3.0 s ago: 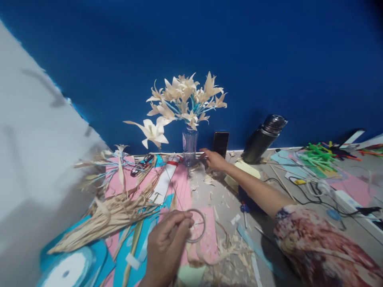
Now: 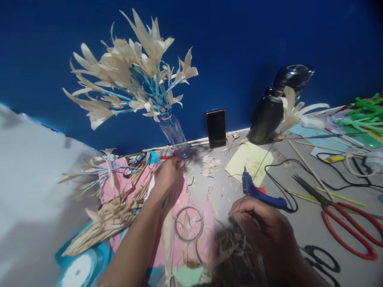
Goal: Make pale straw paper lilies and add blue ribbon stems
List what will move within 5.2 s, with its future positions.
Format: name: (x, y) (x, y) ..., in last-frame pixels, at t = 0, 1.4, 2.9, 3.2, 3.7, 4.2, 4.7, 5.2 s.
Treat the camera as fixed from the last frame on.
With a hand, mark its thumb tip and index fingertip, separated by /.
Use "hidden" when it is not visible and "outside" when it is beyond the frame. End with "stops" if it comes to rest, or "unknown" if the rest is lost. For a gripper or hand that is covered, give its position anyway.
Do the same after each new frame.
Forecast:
pale straw lily on a wire stem: (291, 114) (279, 118) (297, 111) (269, 118) (221, 130) (186, 178) (181, 182) hidden
left hand: (180, 167)/(182, 167) (199, 165)/(200, 167) (200, 205)/(200, 211) (185, 204)/(188, 207) (204, 170)/(200, 169) (182, 227)/(182, 241) (180, 230)/(180, 243) (211, 119)/(214, 130)
right hand: (239, 213)/(238, 225) (237, 216)/(236, 224) (238, 206)/(237, 209) (235, 202)/(235, 204) (230, 200)/(228, 201) (223, 233)/(221, 238) (228, 124)/(230, 122) (224, 107)/(218, 120)

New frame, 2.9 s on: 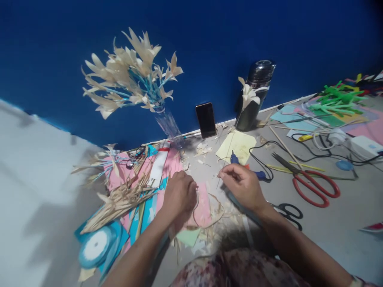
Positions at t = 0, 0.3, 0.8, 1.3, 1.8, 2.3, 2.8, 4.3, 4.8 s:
pale straw lily on a wire stem: (248, 95) (233, 101) (204, 115) (179, 157) (176, 161) hidden hidden hidden hidden
black smartphone: (206, 120) (206, 120) (206, 120) (206, 120) (206, 120) (204, 121) hidden (203, 188) (204, 183)
left hand: (194, 182)/(194, 188) (182, 183)/(184, 186) (196, 156)/(194, 156) (179, 197)/(180, 207) (177, 195)/(178, 206) (199, 111)/(203, 121) unknown
right hand: (222, 175)/(222, 178) (220, 174)/(221, 176) (217, 174)/(216, 176) (214, 202)/(212, 206) (215, 114)/(217, 113) (210, 100)/(207, 112) (228, 101)/(209, 121) (235, 214)/(233, 212) (233, 226)/(224, 192)

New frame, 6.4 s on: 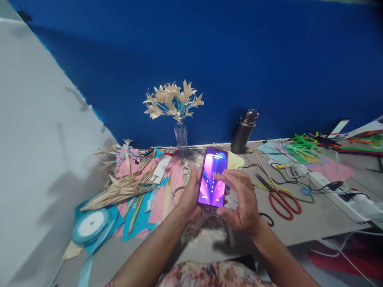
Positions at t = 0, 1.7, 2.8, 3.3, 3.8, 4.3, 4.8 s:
black smartphone: (213, 178) (212, 178) (214, 178) (217, 182) (211, 175) (211, 170) (214, 171)
left hand: (194, 165)/(216, 165) (193, 166)/(215, 166) (196, 165)/(220, 170) (199, 167)/(223, 169) (193, 164)/(221, 170) (192, 158)/(216, 158) (195, 158)/(217, 158)
right hand: (217, 213)/(222, 175) (271, 216)/(253, 190) (331, 242)/(292, 197) (256, 223)/(242, 193) (300, 248)/(275, 222) (257, 236)/(247, 225) (236, 220)/(228, 184)

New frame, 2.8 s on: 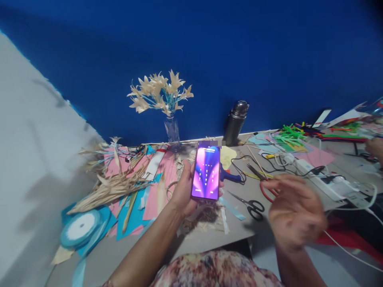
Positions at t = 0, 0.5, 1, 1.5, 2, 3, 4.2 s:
black smartphone: (206, 171) (209, 174) (203, 168) (202, 163) (205, 164) (211, 171) (213, 170)
left hand: (187, 159)/(212, 162) (190, 161)/(214, 162) (184, 158)/(213, 163) (183, 152)/(207, 151) (186, 152)/(208, 151) (189, 158)/(213, 154) (189, 161)/(214, 154)
right hand: (312, 220)/(278, 183) (245, 210)/(232, 183) (286, 229)/(264, 208) (248, 222)/(239, 213) (227, 209)/(218, 175) (261, 186)/(246, 162) (246, 183)/(236, 157)

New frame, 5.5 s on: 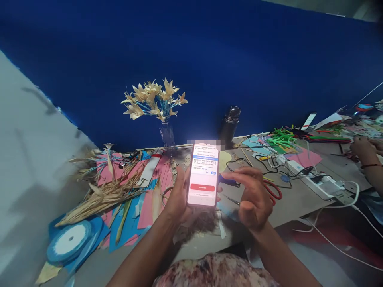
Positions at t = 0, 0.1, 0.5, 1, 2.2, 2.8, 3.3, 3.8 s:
black smartphone: (203, 175) (203, 174) (197, 144) (196, 146) (195, 137) (190, 138) stops
left hand: (180, 166)/(203, 160) (178, 165)/(203, 160) (176, 138)/(199, 135) (176, 140)/(199, 138) (174, 147)/(186, 151) (126, 195)/(141, 203) unknown
right hand: (243, 206)/(227, 176) (249, 205)/(231, 177) (256, 195)/(245, 185) (224, 133)/(223, 137) (197, 116)/(203, 126) (193, 126)/(194, 124) (193, 123)/(197, 129) (222, 187)/(225, 196)

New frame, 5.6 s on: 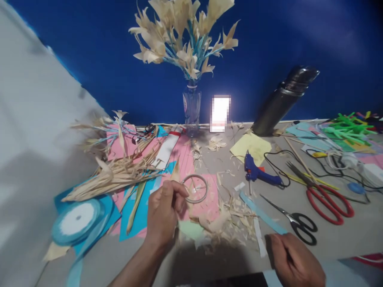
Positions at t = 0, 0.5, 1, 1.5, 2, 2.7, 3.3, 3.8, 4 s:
pale straw lily on a wire stem: (196, 147) (196, 147) (196, 147) (196, 147) (196, 147) (195, 145) (179, 128) (176, 128) (172, 122)
left hand: (169, 179)/(185, 196) (175, 180)/(183, 188) (189, 184)/(194, 184) (191, 185)/(195, 185) (195, 189)/(199, 193) (201, 191)/(205, 197) (218, 178)/(223, 180) (215, 180)/(220, 182) (212, 179)/(217, 178)
right hand: (274, 236)/(269, 246) (270, 243)/(268, 253) (278, 245)/(274, 253) (276, 242)/(273, 253) (277, 232)/(273, 229) (219, 183)/(223, 189) (219, 180)/(217, 183) (220, 183)/(216, 185) (218, 184)/(213, 184)

